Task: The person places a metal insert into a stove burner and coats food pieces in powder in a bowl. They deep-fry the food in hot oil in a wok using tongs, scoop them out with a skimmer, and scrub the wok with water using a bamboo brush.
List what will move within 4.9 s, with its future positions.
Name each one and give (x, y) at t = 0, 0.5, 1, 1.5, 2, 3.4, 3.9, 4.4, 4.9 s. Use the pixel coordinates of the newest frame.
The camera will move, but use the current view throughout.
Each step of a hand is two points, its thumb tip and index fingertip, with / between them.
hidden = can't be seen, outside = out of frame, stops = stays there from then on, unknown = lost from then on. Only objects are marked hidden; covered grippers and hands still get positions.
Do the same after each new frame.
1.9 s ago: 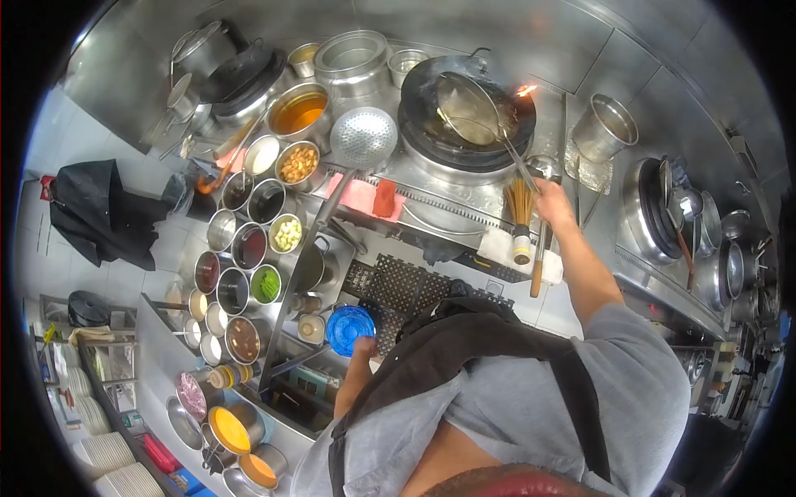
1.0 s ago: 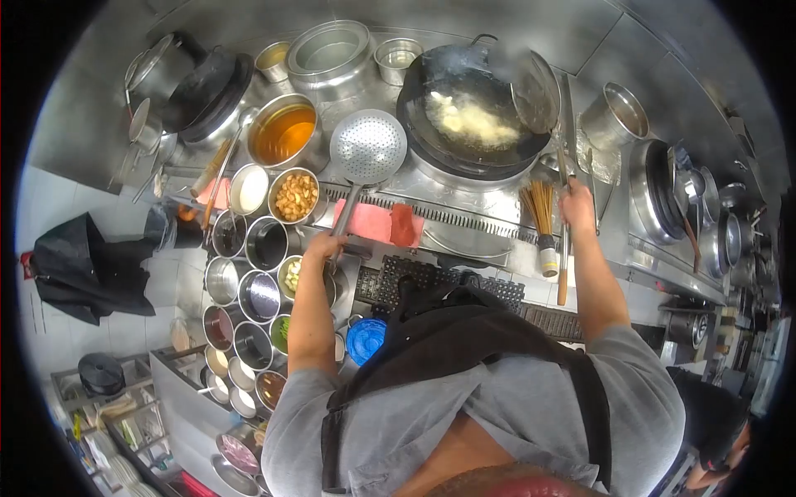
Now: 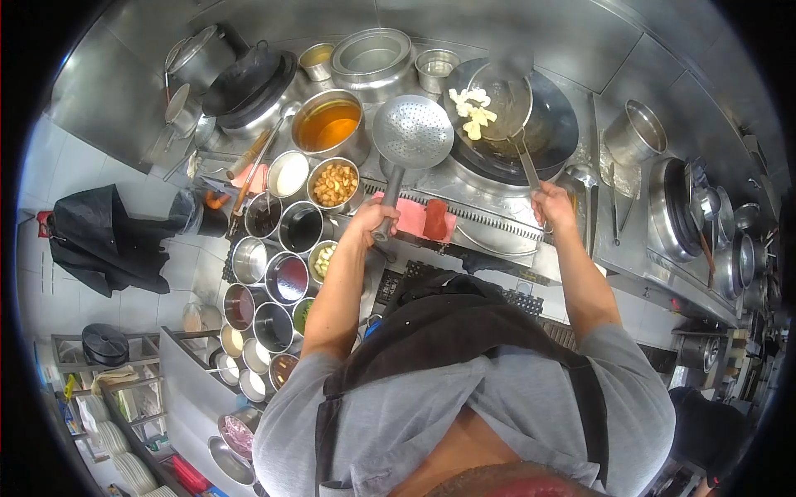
wire mesh skimmer: (500, 102) (470, 87) (527, 69) (523, 128) (559, 58) (641, 121) stops
perforated steel strainer ladle: (413, 132) (420, 143) (402, 154) (408, 145) (419, 146) stops
black wok: (510, 118) (510, 118) (510, 118) (510, 118) (510, 118) (517, 117) (510, 121) (529, 130) (596, 120)
red folded cloth: (435, 219) (435, 219) (435, 219) (435, 219) (446, 215) (494, 171) (502, 183) (517, 194) (595, 179)
batch of fried food pieces: (473, 111) (446, 117) (402, 163) (407, 155) stops
left hand: (398, 209)/(396, 206) (405, 218)/(404, 215) (392, 224)/(392, 226) (402, 203)/(386, 189) (455, 217)/(435, 200) (500, 160)/(494, 152) (499, 166)/(496, 159) (512, 174)/(509, 172) (590, 150)/(593, 150)
right hand: (533, 190)/(530, 188) (530, 204)/(523, 195) (573, 184)/(573, 166) (558, 193)/(557, 196) (590, 137)/(587, 132) (578, 343)/(582, 350) (583, 348)/(580, 352) (566, 388)/(570, 390) (622, 360)/(618, 364)

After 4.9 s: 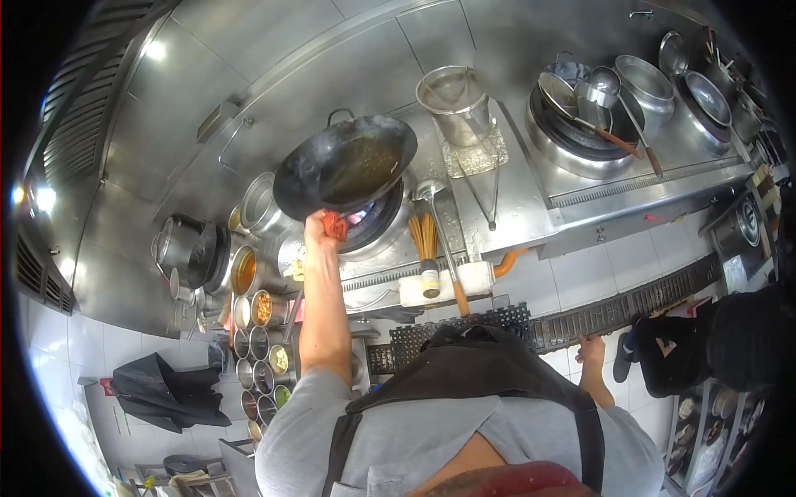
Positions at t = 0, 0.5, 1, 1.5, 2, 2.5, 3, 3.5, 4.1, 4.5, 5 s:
black wok: (345, 165) (381, 106) (393, 93) (393, 66) (338, 86) (338, 202) (337, 195) (355, 187) stops
red folded cloth: (335, 226) (364, 149) (373, 110) (380, 73) (315, 129) (327, 258) (314, 279) (317, 304) stops
steel ladle with wooden handle: (430, 190) (430, 190) (430, 190) (430, 190) (430, 190) (430, 190) (430, 190) (429, 182) (504, 181) (550, 183) (579, 200)
left hand: (324, 206)/(326, 204) (355, 130)/(357, 128) (365, 91)/(367, 91) (370, 56)/(371, 58) (307, 112)/(305, 116) (319, 243)/(319, 243) (307, 261)/(309, 263) (348, 315)/(342, 307) (470, 325)/(468, 321) (481, 200)/(477, 205) (482, 201)/(478, 203)
right hand: (581, 335)/(580, 340) (589, 351)/(587, 359) (588, 379)/(592, 378) (573, 397)/(578, 396) (579, 368)/(576, 375) (542, 300)/(549, 299) (447, 285)/(453, 277) (465, 282)/(471, 277) (549, 309)/(552, 308) (571, 319)/(573, 319) (586, 337)/(588, 337)

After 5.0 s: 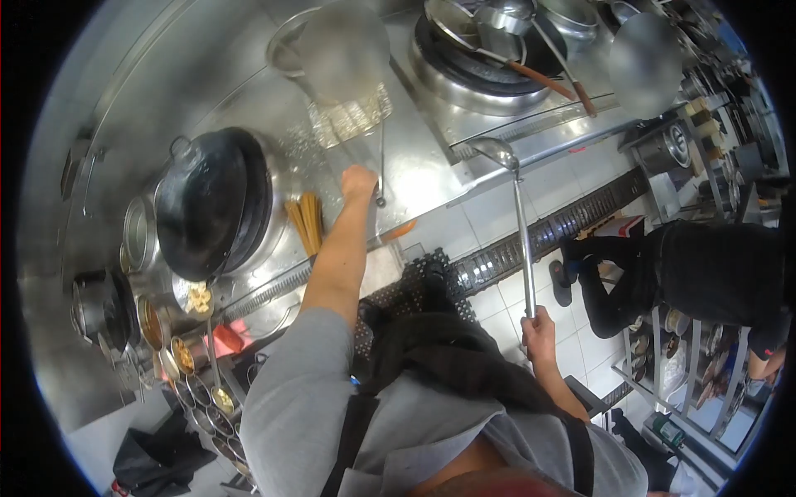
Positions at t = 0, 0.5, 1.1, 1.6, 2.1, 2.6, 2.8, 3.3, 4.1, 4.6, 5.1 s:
steel ladle with wooden handle: (493, 153) (522, 164) (486, 142) (454, 133) (469, 132) (483, 142) (476, 138) (472, 140) (477, 137) (467, 134) (458, 129)
long metal tongs: (367, 162) (431, 154) (422, 175) stops
left hand: (368, 171)/(363, 173) (412, 167)/(405, 163) (400, 171)/(395, 167) (343, 162)/(347, 164) (341, 172)/(344, 175) (352, 166)/(353, 169) (351, 171)/(352, 173) (351, 169)/(354, 170) (352, 166)/(357, 168) (350, 169)/(353, 171) (343, 169)/(348, 170)
right hand: (525, 317)/(527, 314) (535, 329)/(538, 327) (522, 315)/(528, 312) (510, 307)/(517, 303) (521, 313)/(525, 307) (532, 317)/(536, 312) (531, 316)/(534, 308) (528, 318)/(532, 313) (533, 315)/(537, 310) (532, 311)/(535, 305) (531, 308)/(534, 302)

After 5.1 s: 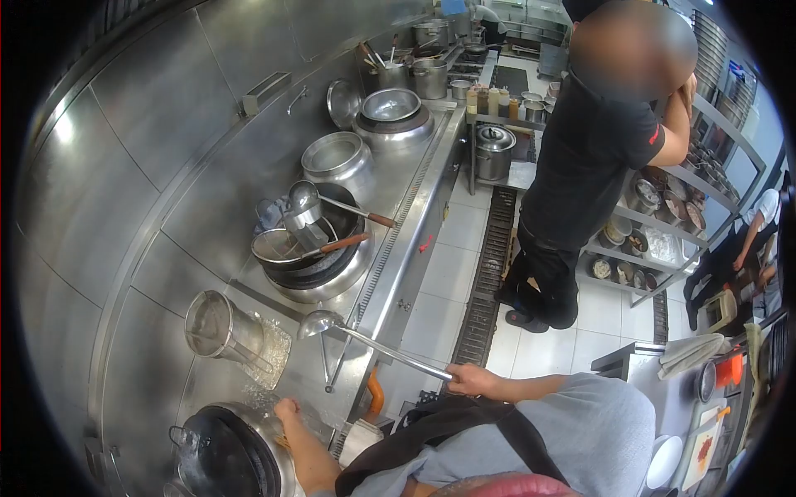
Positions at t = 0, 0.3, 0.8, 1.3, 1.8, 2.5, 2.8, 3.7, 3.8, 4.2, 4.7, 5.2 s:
steel ladle with wooden handle: (320, 324) (320, 327) (311, 332) (258, 363) (248, 372) (222, 365) (214, 417) hidden hidden outside outside (159, 449)
steel oil pot: (228, 331) (228, 331) (228, 331) (228, 331) (229, 342) (212, 341) stops
left hand: (289, 395)/(292, 394) (292, 396)/(293, 395) (290, 403)/(291, 405) (271, 397)/(277, 398) (265, 398)/(270, 399) (258, 397)/(261, 395) (322, 449)/(328, 441) outside outside outside outside (155, 466)/(159, 468)
right hand: (452, 381)/(454, 375) (452, 383)/(454, 377) (439, 384)/(442, 379) (384, 395)/(386, 390) (347, 406)/(351, 397) (318, 400)/(326, 395) (336, 462)/(336, 454) unknown

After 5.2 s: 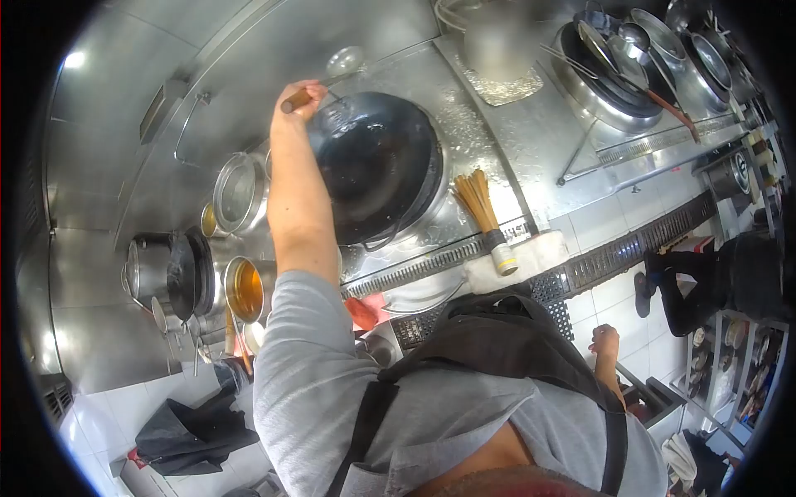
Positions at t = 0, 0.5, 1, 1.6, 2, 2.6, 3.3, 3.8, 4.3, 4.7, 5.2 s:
steel ladle with wooden handle: (346, 62) (456, 71) (500, 69) (453, 89) (446, 93) (290, 90) (212, 230) (224, 178) (350, 128) (371, 196) (205, 235)
left hand: (312, 78)/(316, 82) (422, 81)/(417, 85) (482, 57)/(479, 58) (473, 153)/(472, 153) (499, 219)/(491, 192) (435, 374)/(435, 367) (410, 399)/(406, 396) (410, 400)/(410, 401) (436, 389)/(433, 384) (455, 403)/(455, 403) (396, 380)/(395, 377)
right hand: (597, 328)/(595, 329) (619, 333)/(616, 334) (612, 327)/(609, 329) (582, 306)/(582, 305) (502, 236)/(498, 220) (420, 174)/(420, 150) (244, 224)/(245, 222) (276, 184)/(278, 186) (463, 165)/(461, 148) (513, 239)/(502, 213) (272, 242)/(266, 224)

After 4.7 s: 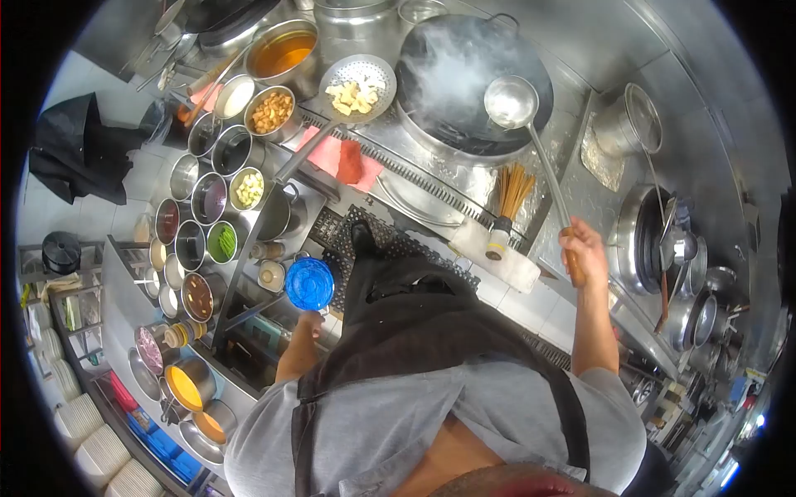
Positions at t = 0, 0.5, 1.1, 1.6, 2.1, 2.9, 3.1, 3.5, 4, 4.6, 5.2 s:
red folded cloth: (350, 162) (350, 162) (350, 162) (353, 161) (350, 157) (395, 135) (394, 133) (395, 137) (397, 137) (425, 124) (436, 125)
steel ladle with wooden handle: (511, 102) outside outside (513, 3) (560, 159) (547, 176) (549, 176) (548, 175) (549, 177) (540, 168) (540, 168)
bamboo wok brush: (509, 207) (509, 207) (509, 207) (509, 207) (509, 207) (509, 207) (509, 207) (509, 207) (509, 207) (512, 200) (495, 96)
left hand: (323, 317)/(323, 318) (304, 250)/(302, 247) (271, 220)/(277, 216) (360, 160)/(346, 150) (353, 142)/(360, 133) (406, 121)/(407, 119) (404, 123)/(405, 121) (407, 125)/(410, 124) (406, 128)/(407, 124) (427, 105)/(426, 113) (444, 123)/(441, 115)
right hand: (564, 233)/(564, 213) (388, 36)/(398, 22) outside (527, 69)/(536, 66) (522, 257)/(537, 243) (512, 287)/(516, 283) (512, 288)/(516, 282) (508, 288)/(513, 282) (509, 293)/(516, 286) (496, 234)/(519, 223) (526, 105)/(526, 90)

